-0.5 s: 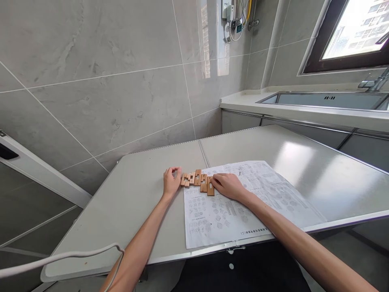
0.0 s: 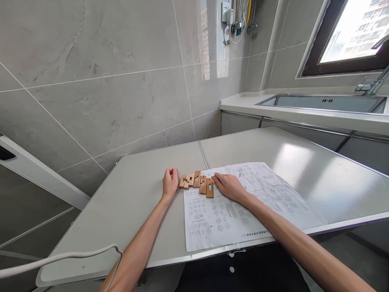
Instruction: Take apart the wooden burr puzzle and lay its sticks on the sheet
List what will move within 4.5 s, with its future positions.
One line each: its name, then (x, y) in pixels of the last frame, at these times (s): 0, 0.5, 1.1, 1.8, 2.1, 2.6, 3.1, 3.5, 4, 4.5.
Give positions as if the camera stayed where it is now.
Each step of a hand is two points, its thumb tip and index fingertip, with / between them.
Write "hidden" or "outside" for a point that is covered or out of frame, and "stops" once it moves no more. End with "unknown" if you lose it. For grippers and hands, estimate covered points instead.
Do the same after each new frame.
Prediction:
small notched wooden stick: (191, 180) (191, 180) (191, 180) (191, 180) (191, 180) (191, 180) (191, 178) (191, 179) (188, 178) (206, 192)
small notched wooden stick: (186, 183) (186, 183) (186, 183) (186, 183) (186, 183) (186, 183) (187, 180) (188, 181) (194, 187) (202, 196)
small notched wooden stick: (182, 182) (182, 182) (182, 182) (182, 182) (182, 182) (182, 182) (185, 177) (189, 181) (193, 188) (199, 196)
left hand: (175, 169)/(177, 171) (175, 169)/(176, 171) (176, 169)/(177, 171) (177, 169)/(177, 171) (177, 169)/(177, 171) (177, 169)/(179, 172) (196, 180)/(193, 172) (197, 181)/(196, 174) (198, 182)/(190, 179) (218, 203)/(209, 183)
right hand: (213, 177)/(219, 185) (214, 176)/(220, 183) (217, 175)/(223, 183) (217, 175)/(222, 183) (217, 175)/(222, 184) (217, 175)/(223, 184) (217, 175)/(222, 184) (218, 175)/(222, 184) (218, 175)/(223, 184) (208, 185)/(204, 189)

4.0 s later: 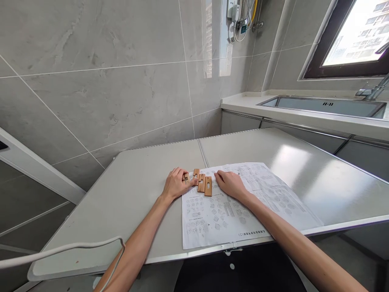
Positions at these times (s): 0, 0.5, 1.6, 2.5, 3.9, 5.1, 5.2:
small notched wooden stick: (187, 176) (204, 191) (216, 184) (213, 174) (217, 163) (207, 168) (205, 169)
small notched wooden stick: (192, 185) (201, 194) (210, 184) (203, 178) (202, 192) stops
small notched wooden stick: (192, 186) (198, 194) (202, 177) (199, 174) stops
left hand: (196, 180)/(189, 176) (216, 202)/(208, 181) (206, 179)/(202, 173) (199, 171)/(203, 181) (205, 174)/(208, 185) stops
right hand: (216, 174)/(222, 183) (207, 184)/(202, 187) (211, 171)/(209, 178) (216, 166)/(212, 171) (223, 161)/(218, 160) (214, 173)/(207, 169) (214, 174)/(207, 169)

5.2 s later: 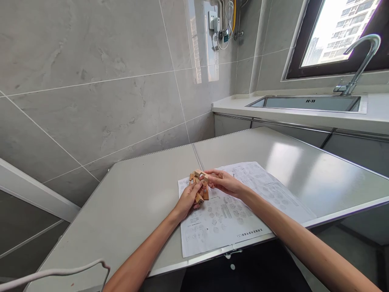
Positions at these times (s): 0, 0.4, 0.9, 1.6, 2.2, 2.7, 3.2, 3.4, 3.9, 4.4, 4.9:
small notched wooden stick: (199, 198) (200, 199) (200, 200) (200, 200) (200, 200) (200, 200) (198, 196) (198, 194) (199, 191) (203, 186) (206, 179)
small notched wooden stick: (195, 180) (196, 179) (195, 180) (195, 181) (195, 180) (196, 181) (194, 174) (191, 173) stops
right hand: (209, 178)/(202, 174) (209, 179)/(204, 174) (208, 175)/(204, 173) (207, 177)/(205, 175) (207, 178)/(206, 174) (207, 177)/(207, 175) (207, 179)/(206, 180) (206, 200)/(195, 191) (204, 194)/(204, 191) (207, 177)/(206, 187) (209, 170)/(209, 177)

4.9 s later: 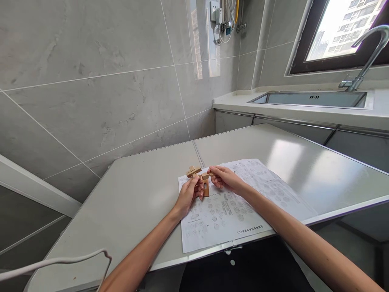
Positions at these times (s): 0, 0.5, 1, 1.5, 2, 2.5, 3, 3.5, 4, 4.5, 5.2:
left hand: (199, 176)/(203, 184) (201, 177)/(203, 186) (203, 178)/(204, 188) (203, 180)/(203, 190) (205, 182)/(204, 191) (201, 178)/(202, 190) (201, 179)/(202, 191) (202, 181)/(203, 193) (200, 179)/(201, 190) (201, 177)/(200, 189) (207, 185)/(201, 198)
right hand: (210, 166)/(209, 174) (207, 173)/(206, 176) (208, 171)/(207, 177) (207, 176)/(209, 179) (206, 178)/(209, 180) (207, 175)/(206, 180) (206, 174)/(205, 178) (206, 175)/(204, 174) (207, 174)/(204, 174) (207, 173)/(209, 175) (205, 178)/(207, 179)

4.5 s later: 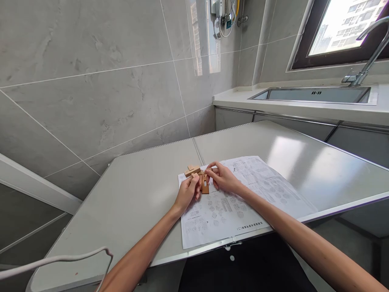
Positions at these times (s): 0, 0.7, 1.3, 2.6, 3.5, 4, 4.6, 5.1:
small notched wooden stick: (207, 172) (200, 173) (199, 175) (203, 171) stops
left hand: (200, 174)/(199, 187) (206, 182)/(200, 195) (208, 184)/(201, 196) (200, 174)/(203, 180) (201, 175)/(204, 187) (202, 176)/(206, 182) (202, 177)/(206, 178) (204, 180)/(207, 181)
right hand: (206, 170)/(208, 172) (204, 176)/(207, 176) (205, 178)/(208, 179) (207, 169)/(204, 171) (206, 174)/(213, 181) (206, 174)/(212, 182) (207, 173)/(208, 181) (208, 170)/(215, 183)

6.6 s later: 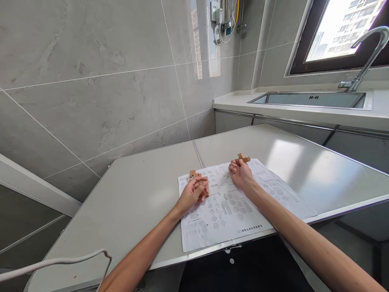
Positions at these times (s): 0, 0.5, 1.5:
left hand: (206, 183)/(208, 182) (208, 184)/(210, 184) (180, 186)/(178, 187)
right hand: (239, 159)/(239, 161) (239, 153)/(241, 161) (207, 179)/(210, 184)

